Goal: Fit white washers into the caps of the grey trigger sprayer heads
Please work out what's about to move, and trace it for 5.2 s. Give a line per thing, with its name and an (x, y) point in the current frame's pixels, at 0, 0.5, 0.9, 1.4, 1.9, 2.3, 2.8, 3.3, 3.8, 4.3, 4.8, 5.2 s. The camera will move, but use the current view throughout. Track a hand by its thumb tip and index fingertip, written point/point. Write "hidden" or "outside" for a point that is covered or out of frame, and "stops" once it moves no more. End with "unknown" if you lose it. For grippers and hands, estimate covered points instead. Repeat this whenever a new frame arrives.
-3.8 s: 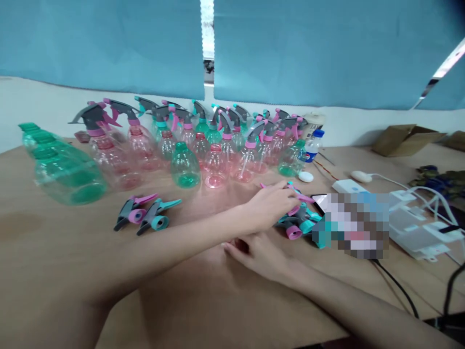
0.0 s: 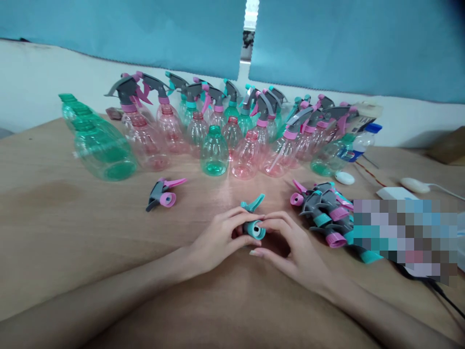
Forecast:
grey sprayer head with teal cap: (251, 222) (250, 222) (249, 222) (251, 223) (253, 225) (255, 228) (253, 224) (245, 212) (244, 215) (248, 219) (257, 229) (259, 232)
white washer: (257, 230) (256, 228) (255, 229) (257, 230) (258, 232) (261, 236) (268, 235) (274, 234) (280, 233) (277, 236) (273, 230) (264, 243)
left hand: (259, 241)/(266, 222) (259, 239)/(264, 223) (260, 241)/(264, 221) (255, 239)/(267, 224) (256, 240)/(266, 224) (255, 243)/(266, 225) (257, 240)/(257, 227) (251, 228)/(250, 206) (252, 228)/(252, 213) (251, 228)/(257, 212) (257, 244)/(267, 228) (258, 247)/(269, 227)
right hand: (256, 254)/(256, 230) (257, 250)/(257, 227) (255, 254)/(254, 231) (257, 247)/(255, 232) (260, 247)/(258, 234) (256, 247)/(261, 240) (252, 251)/(259, 237) (272, 228)/(276, 217) (280, 236)/(285, 235) (275, 236)/(272, 233) (275, 232)/(273, 233) (269, 239)/(269, 245)

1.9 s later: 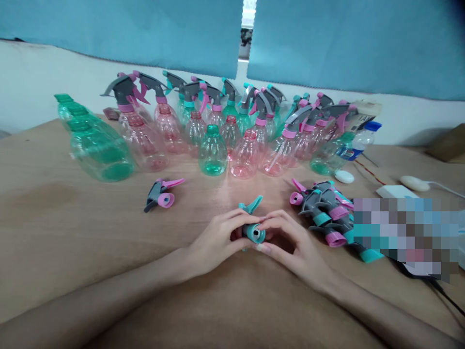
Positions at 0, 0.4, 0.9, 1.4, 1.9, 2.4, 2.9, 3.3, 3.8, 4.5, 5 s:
grey sprayer head with teal cap: (251, 225) (254, 228) (252, 224) (244, 213) (244, 216) (247, 220) (257, 230) stops
white washer: (257, 233) (260, 236) (267, 235) (274, 234) (279, 233) (276, 237) (272, 231) (263, 244) (261, 237) stops
left hand: (255, 240)/(266, 224) (254, 243)/(265, 225) (256, 240)/(256, 227) (250, 228)/(248, 206) (251, 228)/(251, 213) (250, 229)/(256, 212) (256, 244)/(266, 228) (257, 248)/(268, 227) (255, 248)/(262, 223) (258, 247)/(265, 232) (258, 248)/(265, 233)
right hand: (259, 248)/(256, 234) (255, 248)/(260, 240) (251, 252)/(258, 237) (271, 228)/(275, 217) (279, 236)/(284, 234) (274, 236)/(271, 233) (274, 233)/(272, 233) (268, 240)/(268, 245) (279, 236)/(282, 229) (272, 247)/(268, 242) (272, 245)/(272, 244)

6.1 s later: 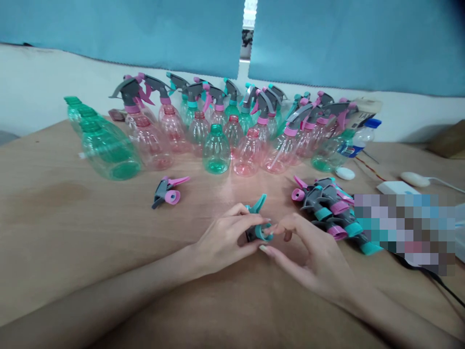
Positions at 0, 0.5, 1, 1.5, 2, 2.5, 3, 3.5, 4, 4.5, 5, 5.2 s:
grey sprayer head with teal cap: (260, 226) (259, 226) (260, 229) (257, 216) (301, 188) (286, 190) stops
grey sprayer head with pink cap: (166, 192) (166, 192) (166, 192) (166, 192) (166, 192) (178, 198) (218, 211) (266, 218) (269, 224) (270, 221) (266, 219) (264, 217)
white washer: (265, 232) (264, 230) (266, 234) (265, 223) (308, 193) hidden hidden hidden hidden hidden hidden hidden
white washer: hidden hidden hidden hidden hidden hidden (225, 217) (270, 222) (272, 229) (272, 227) (271, 224) (269, 220)
left hand: (263, 243)/(268, 224) (265, 244)/(268, 221) (267, 247)/(271, 227) (263, 231)/(272, 216) (304, 192)/(322, 175) (195, 196)/(201, 189) (221, 220)/(229, 209) (277, 234)/(275, 220) (277, 237)/(274, 227) (275, 233)/(278, 226) (276, 233)/(276, 221) (277, 230)/(273, 218)
right hand: (271, 248)/(272, 239) (265, 257)/(275, 242) (260, 257)/(268, 240) (290, 227)/(290, 226) (286, 243)/(291, 241) (272, 239)/(277, 244) (272, 222)/(276, 227) (276, 227)/(279, 222) (272, 235)/(271, 212) (273, 234)/(288, 226) (272, 226)/(279, 221) (273, 223)/(281, 220)

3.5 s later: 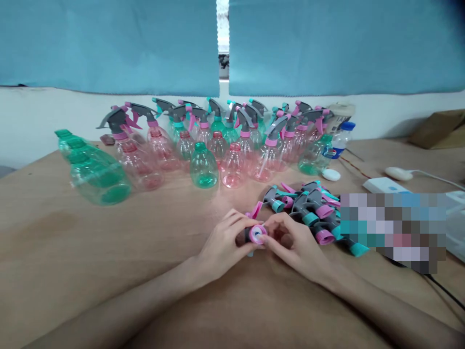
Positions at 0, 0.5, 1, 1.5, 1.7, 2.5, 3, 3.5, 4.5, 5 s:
white washer: (257, 235) (259, 242) (259, 239) (259, 237) (256, 233) (254, 231) (257, 234) (259, 239) (258, 232) (268, 226)
left hand: (265, 246)/(262, 232) (265, 250)/(262, 239) (262, 246)/(265, 238) (264, 245)/(263, 232) (264, 242)/(260, 230) (260, 238)/(257, 228) (261, 241)/(260, 230) (262, 249)/(260, 239) (262, 239)/(258, 228) (258, 236)/(256, 225)
right hand: (263, 239)/(266, 234) (260, 248)/(257, 225) (261, 246)/(275, 237) (260, 239)/(266, 232) (260, 236)/(268, 231) (258, 244)/(252, 229) (259, 244)/(260, 232) (256, 253)/(261, 244) (260, 237)/(262, 240) (265, 230)/(264, 215)

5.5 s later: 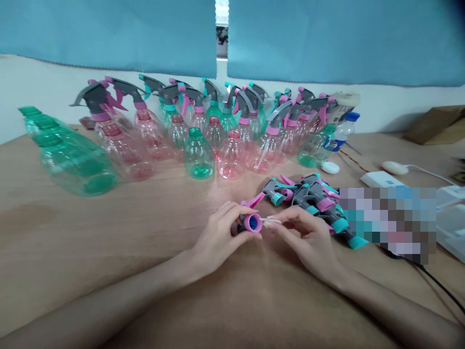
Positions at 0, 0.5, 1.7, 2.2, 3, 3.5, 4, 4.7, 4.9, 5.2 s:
grey sprayer head with pink cap: (249, 220) (256, 230) (254, 221) (260, 223) (262, 225) (264, 222) (257, 220) (256, 223) (255, 225) (256, 227)
white washer: (271, 222) (263, 238) (257, 220) (260, 224) (262, 227) (265, 222) (258, 221) (261, 225) (263, 228) (263, 230)
left hand: (261, 236)/(258, 219) (266, 248)/(266, 227) (261, 232)/(256, 215) (264, 244)/(260, 224) (265, 247)/(264, 236) (260, 240)/(260, 213) (255, 230)/(256, 216) (256, 233)/(262, 220) (256, 236)/(263, 222) (258, 239)/(265, 223)
right hand: (271, 226)/(270, 226) (268, 235)/(258, 233) (262, 237)/(257, 216) (261, 235)/(256, 218) (261, 236)/(257, 219) (262, 236)/(260, 220) (265, 238)/(267, 211) (267, 242)/(262, 233) (269, 242)/(264, 235) (270, 243)/(262, 237)

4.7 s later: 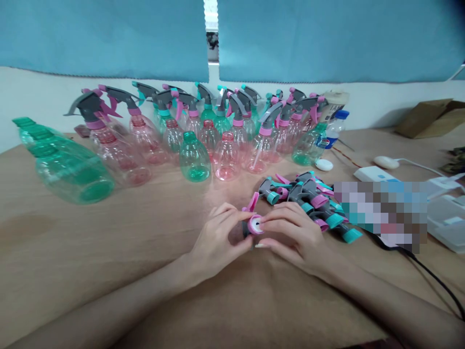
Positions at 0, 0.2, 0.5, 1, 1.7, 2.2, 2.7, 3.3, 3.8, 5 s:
grey sprayer head with pink cap: (252, 222) (251, 225) (252, 227) (253, 231) (252, 231) (252, 230) (249, 228) (255, 226) (289, 191) (296, 195)
left hand: (253, 233)/(257, 220) (253, 235)/(258, 221) (255, 238)/(260, 222) (256, 242)/(261, 226) (258, 242)/(265, 221) (257, 240)/(266, 217) (257, 238)/(261, 218) (253, 238)/(255, 212) (250, 228)/(251, 219) (244, 225)/(249, 223)
right hand: (262, 240)/(257, 232) (264, 240)/(259, 234) (265, 242)/(258, 236) (265, 252)/(256, 242) (261, 250)/(257, 241) (262, 238)/(259, 229) (260, 245)/(257, 241) (253, 243)/(259, 220) (298, 192)/(306, 175) (318, 219)/(323, 183)

